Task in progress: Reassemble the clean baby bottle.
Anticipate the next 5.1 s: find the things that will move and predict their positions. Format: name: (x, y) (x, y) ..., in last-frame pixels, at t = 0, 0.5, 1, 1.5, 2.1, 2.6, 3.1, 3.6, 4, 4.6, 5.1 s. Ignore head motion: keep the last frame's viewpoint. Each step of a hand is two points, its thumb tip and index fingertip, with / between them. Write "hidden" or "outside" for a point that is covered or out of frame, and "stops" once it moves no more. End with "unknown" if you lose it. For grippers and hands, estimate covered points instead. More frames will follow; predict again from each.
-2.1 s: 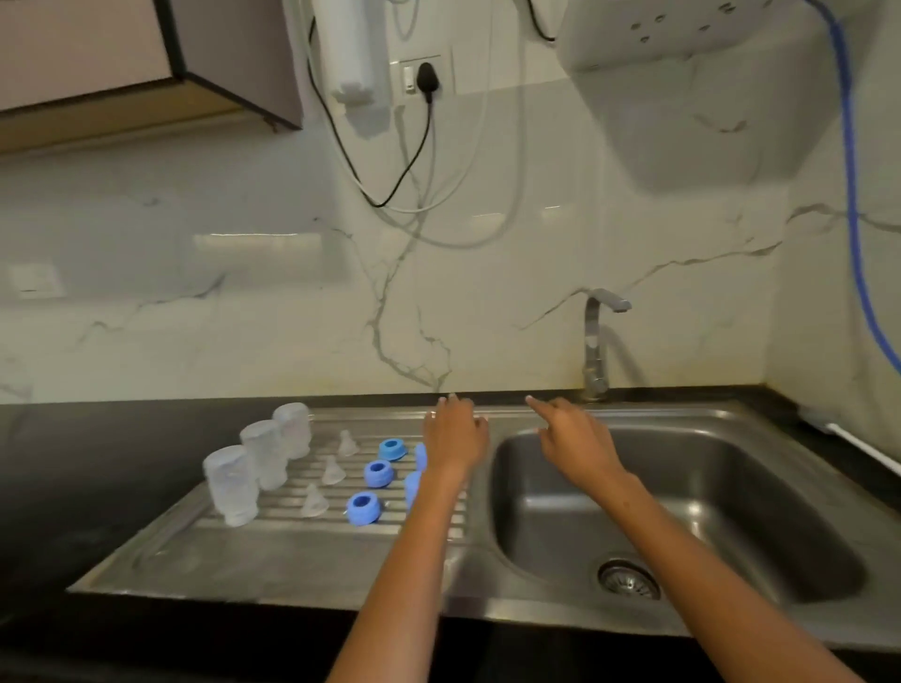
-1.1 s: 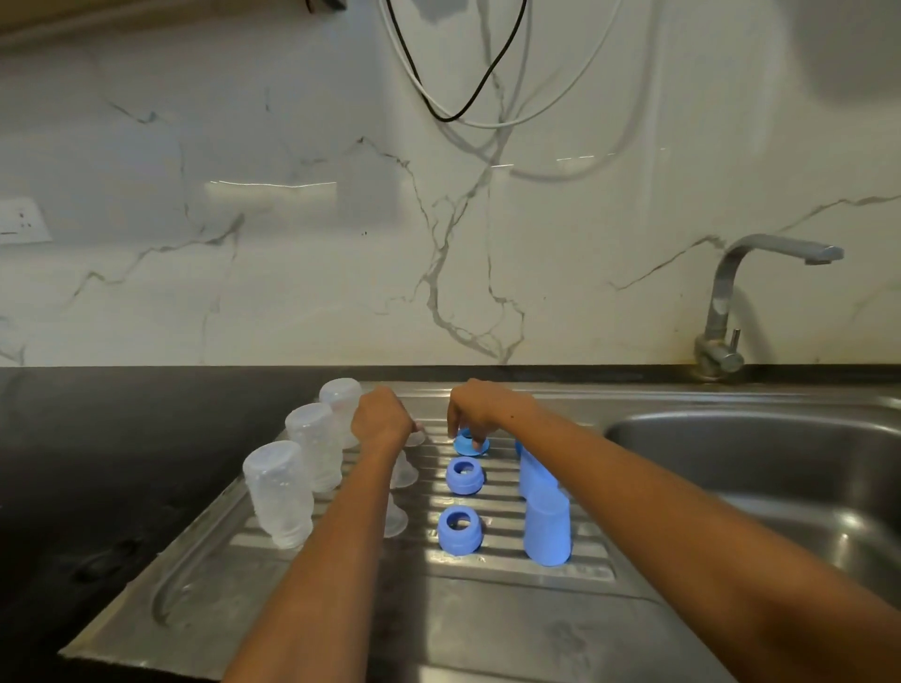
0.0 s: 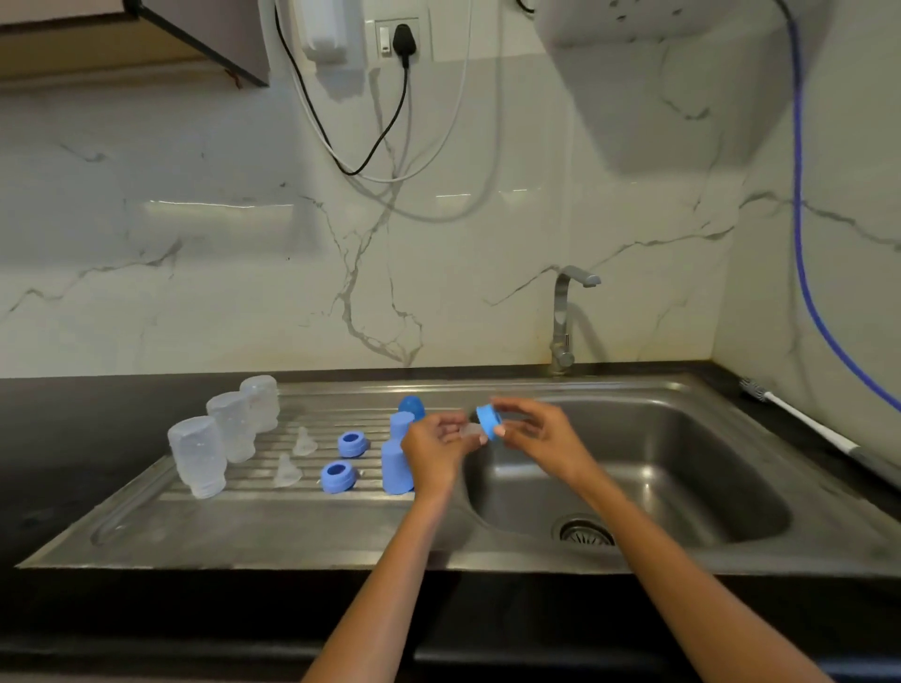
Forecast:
clear bottle nipple: (472, 428) (482, 426) (498, 429) (501, 427) (498, 415) (508, 414) (506, 413) (503, 420) (505, 411) (499, 416) (478, 387)
sky-blue screw ring: (489, 421) (487, 428) (484, 430) (488, 428) (482, 413) (490, 417) (487, 413) (489, 423) (487, 419) (483, 422) (457, 391)
left hand: (484, 442)/(464, 424) (479, 430)/(466, 413) (479, 424)/(476, 416) (495, 419)/(484, 406) (497, 415)/(485, 400) (483, 403)/(493, 409) (492, 412)/(496, 398) (489, 412)/(505, 414) (488, 402)/(506, 415) (479, 397)/(501, 417) (402, 364)/(417, 376)
right hand: (499, 435)/(494, 405) (492, 439)/(490, 407) (489, 444)/(492, 414) (499, 424)/(499, 415) (505, 413)/(500, 413) (505, 415)/(502, 401) (504, 420)/(500, 405) (509, 421)/(507, 409) (503, 416)/(498, 402) (483, 442)/(487, 395) (452, 403)/(461, 381)

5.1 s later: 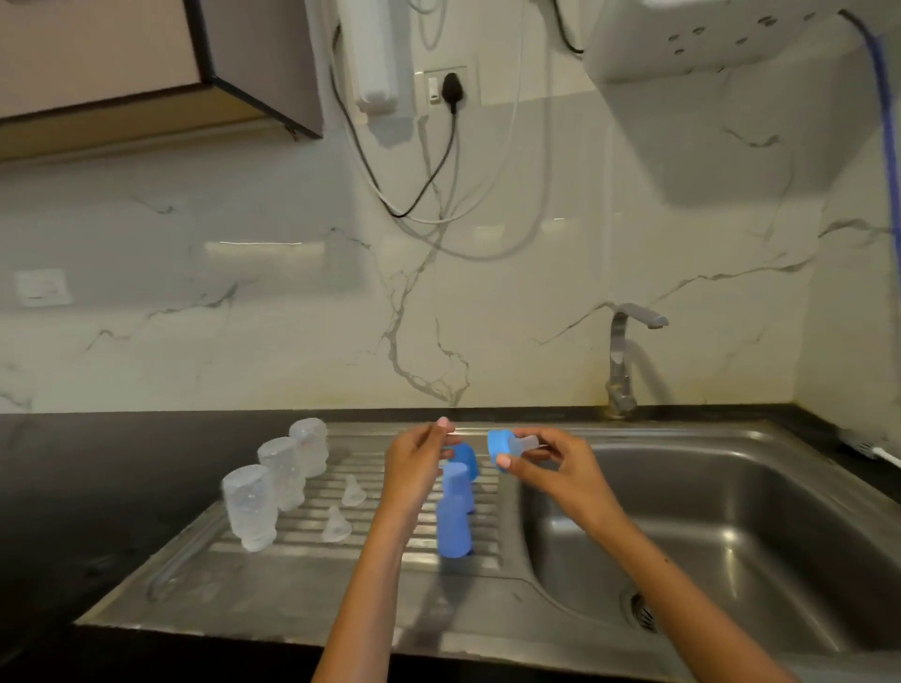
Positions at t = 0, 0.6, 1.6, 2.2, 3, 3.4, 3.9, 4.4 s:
clear bottle nipple: (525, 444) (405, 432) (498, 417) (598, 432) (585, 422) (577, 420) (570, 406) (575, 412)
sky-blue screw ring: (501, 446) (388, 434) (479, 417) (578, 433) (569, 429) (560, 432) (557, 420) (568, 426)
clear baby bottle body: (310, 445) (310, 445) (398, 387) (484, 421) (524, 442) (529, 459) (534, 460) (541, 465)
left hand: (443, 418)/(458, 431) (299, 402)/(283, 413) (409, 362)/(379, 356) (506, 426)/(475, 402) (526, 456)/(515, 429) (548, 478)/(537, 448) (554, 459)/(551, 451) (565, 467)/(557, 454)
right hand: (498, 463)/(508, 439) (383, 450)/(394, 425) (473, 435)/(485, 409) (573, 438)/(587, 423) (568, 434)/(560, 422) (557, 428)/(550, 432) (559, 425)/(541, 405) (544, 425)/(554, 392)

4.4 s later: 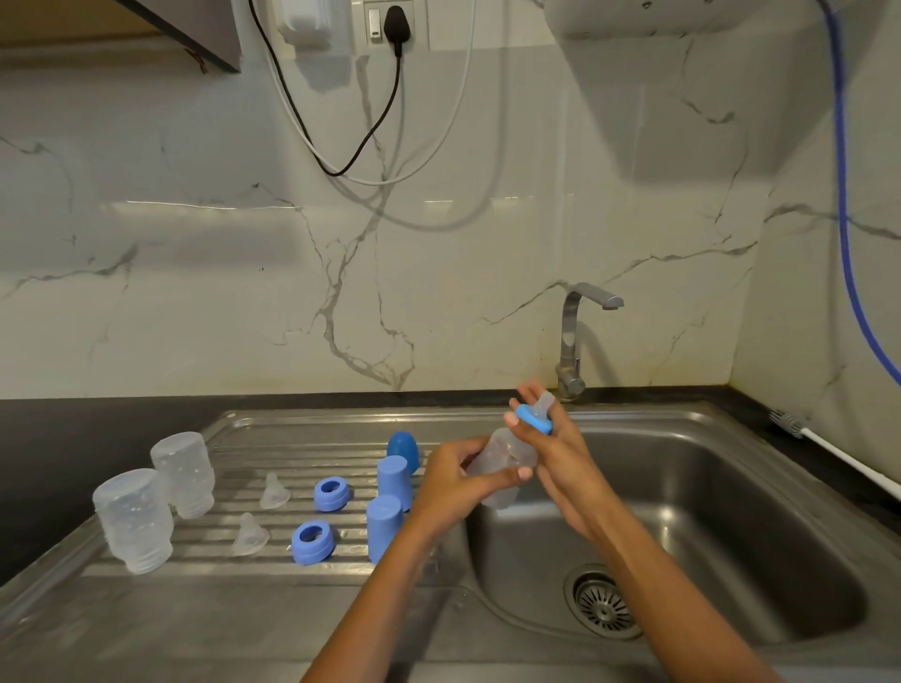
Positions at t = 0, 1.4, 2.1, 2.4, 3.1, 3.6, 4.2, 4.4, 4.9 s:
clear bottle nipple: (542, 404) (543, 409) (538, 410) (517, 388) (529, 395) (521, 402) (547, 420) (549, 418) (540, 420)
sky-blue screw ring: (534, 420) (531, 424) (530, 426) (514, 409) (519, 415) (512, 420) (534, 427) (537, 430) (528, 432)
left hand: (530, 467)/(521, 450) (531, 472)/(516, 442) (541, 474)/(517, 408) (523, 453)/(502, 417) (520, 459)/(493, 436) (516, 458)/(487, 439) (537, 476)/(497, 447) (543, 479)/(514, 418) (532, 476)/(489, 437)
right hand: (508, 419)/(519, 381) (505, 426)/(519, 391) (506, 425)/(511, 414) (530, 409)/(508, 398) (528, 421)/(526, 407) (507, 424)/(501, 406) (510, 426)/(518, 426) (508, 425)/(520, 421) (507, 435)/(518, 426)

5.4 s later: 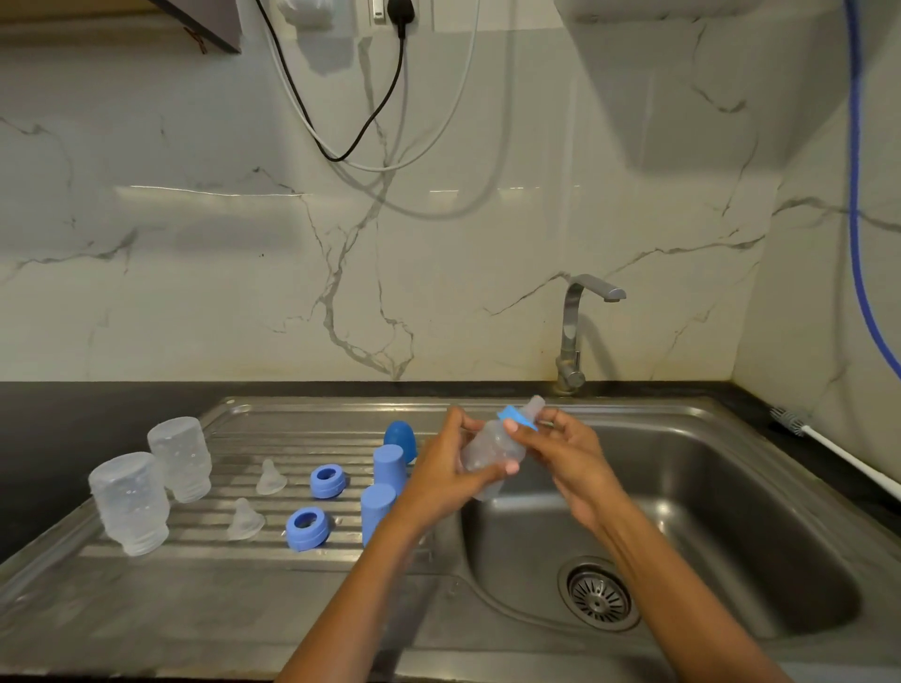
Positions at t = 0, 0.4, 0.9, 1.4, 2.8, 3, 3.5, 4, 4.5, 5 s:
clear bottle nipple: (532, 407) (522, 401) (521, 391) (520, 400) (396, 391) (402, 396) (419, 405) hidden hidden hidden
sky-blue screw ring: (517, 420) (510, 417) (511, 409) (510, 419) (377, 400) (385, 405) (401, 413) (447, 423) (463, 423) (456, 382)
clear baby bottle body: (491, 456) (486, 460) (488, 455) (487, 462) (348, 414) (355, 418) (370, 422) (417, 430) (434, 429) (432, 418)
dark blue domed cap: (400, 437) (400, 437) (400, 437) (400, 437) (400, 437) (397, 431) (459, 399) (466, 421) (481, 416) (465, 368)
left hand: (518, 464)/(483, 436) (506, 458)/(480, 436) (505, 447)/(483, 432) (504, 451)/(484, 441) (375, 423)/(351, 385) (382, 424)/(357, 383) (398, 435)/(377, 390) (444, 449)/(424, 395) (462, 446)/(443, 401) (458, 413)/(444, 397)
right hand: (507, 425)/(513, 412) (506, 431)/(498, 400) (509, 425)/(496, 395) (514, 430)/(496, 403) (432, 430)/(408, 403) (410, 445)/(395, 418) (466, 396)/(478, 383) (470, 423)/(471, 394) (470, 422)/(483, 396) (462, 383)/(476, 359)

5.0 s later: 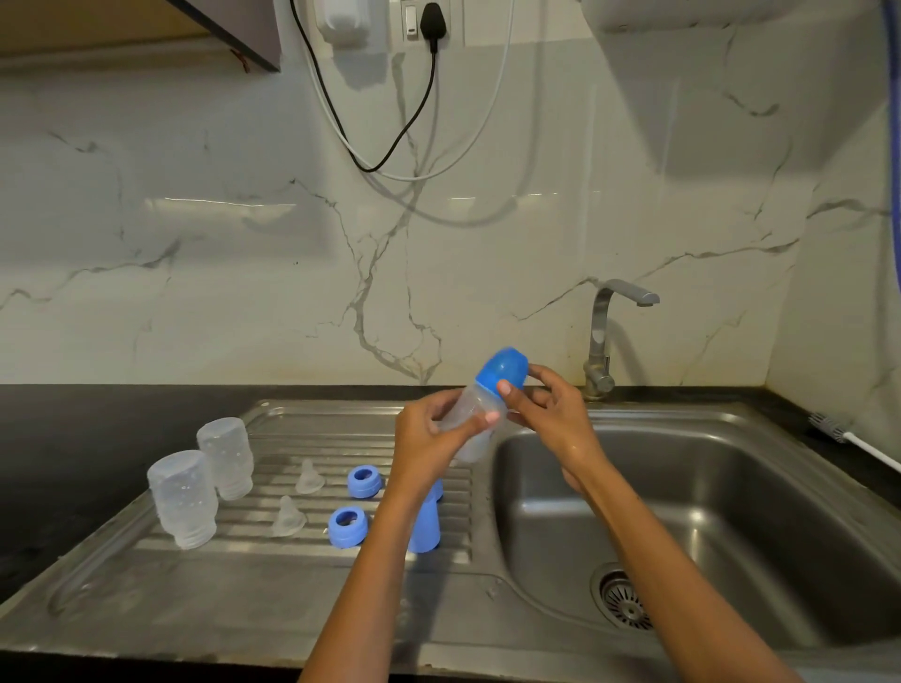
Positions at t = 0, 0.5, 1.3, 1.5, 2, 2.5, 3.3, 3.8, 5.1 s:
sky-blue screw ring: (493, 384) (420, 357) (82, 425) (101, 434) stops
clear baby bottle body: (472, 420) (417, 396) (92, 458) (109, 463) stops
dark blue domed cap: (504, 370) (420, 332) (75, 401) (94, 412) stops
clear bottle nipple: (308, 477) (308, 477) (308, 477) (308, 477) (308, 477) (308, 477) (308, 483) (345, 411) (486, 451)
periwinkle screw ring: (365, 482) (365, 482) (365, 482) (365, 482) (365, 482) (365, 482) (359, 485) (404, 395) (507, 442)
left hand: (496, 414)/(480, 399) (426, 379)/(402, 364) (112, 437)/(80, 425) (128, 445)/(94, 435) (75, 449)/(34, 440) (176, 390)/(160, 390) (310, 472)/(296, 465) (347, 415)/(343, 414) (482, 445)/(476, 422)
right hand: (501, 385)/(512, 362) (480, 407)/(474, 406) (269, 457)/(264, 458) (279, 455)/(272, 455) (277, 448)/(272, 446) (336, 425)/(328, 422) (359, 488)/(348, 465) (401, 398)/(401, 376) (509, 459)/(513, 420)

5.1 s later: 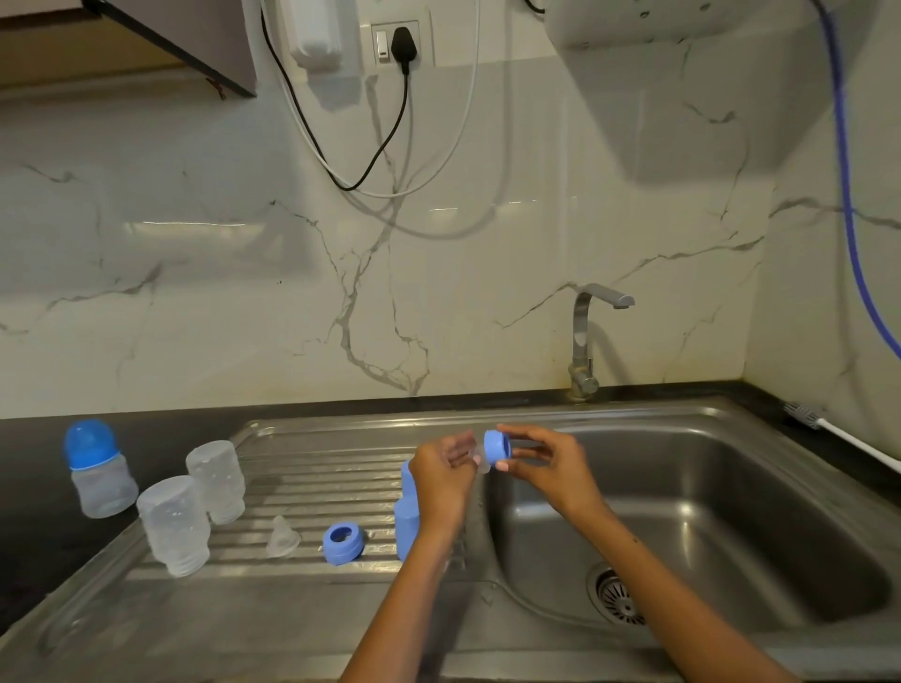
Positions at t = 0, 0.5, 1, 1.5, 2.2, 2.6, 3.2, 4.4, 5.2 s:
clear bottle nipple: (477, 459) (501, 453) (504, 445) (504, 435) (501, 443) (501, 449) (408, 431) (446, 416) (581, 427)
periwinkle screw ring: (497, 449) (491, 450) (490, 443) (486, 439) (486, 447) (480, 450) (380, 432) (417, 415) (556, 425)
clear baby bottle body: (217, 480) (217, 480) (217, 480) (217, 480) (217, 480) (217, 480) (217, 480) (310, 399) (497, 435)
left hand: (473, 454)/(466, 431) (487, 450)/(480, 435) (503, 456)/(483, 423) (486, 438)/(492, 422) (472, 431)/(502, 438) (476, 433)/(490, 436) (312, 399)/(321, 414) (331, 378)/(294, 357) (481, 420)/(461, 414)
right hand: (500, 466)/(502, 427) (491, 469)/(496, 434) (508, 446)/(504, 437) (507, 436)/(504, 430) (505, 447)/(503, 434) (482, 471)/(484, 430) (383, 458)/(391, 416) (420, 443)/(424, 400) (547, 436)/(559, 412)

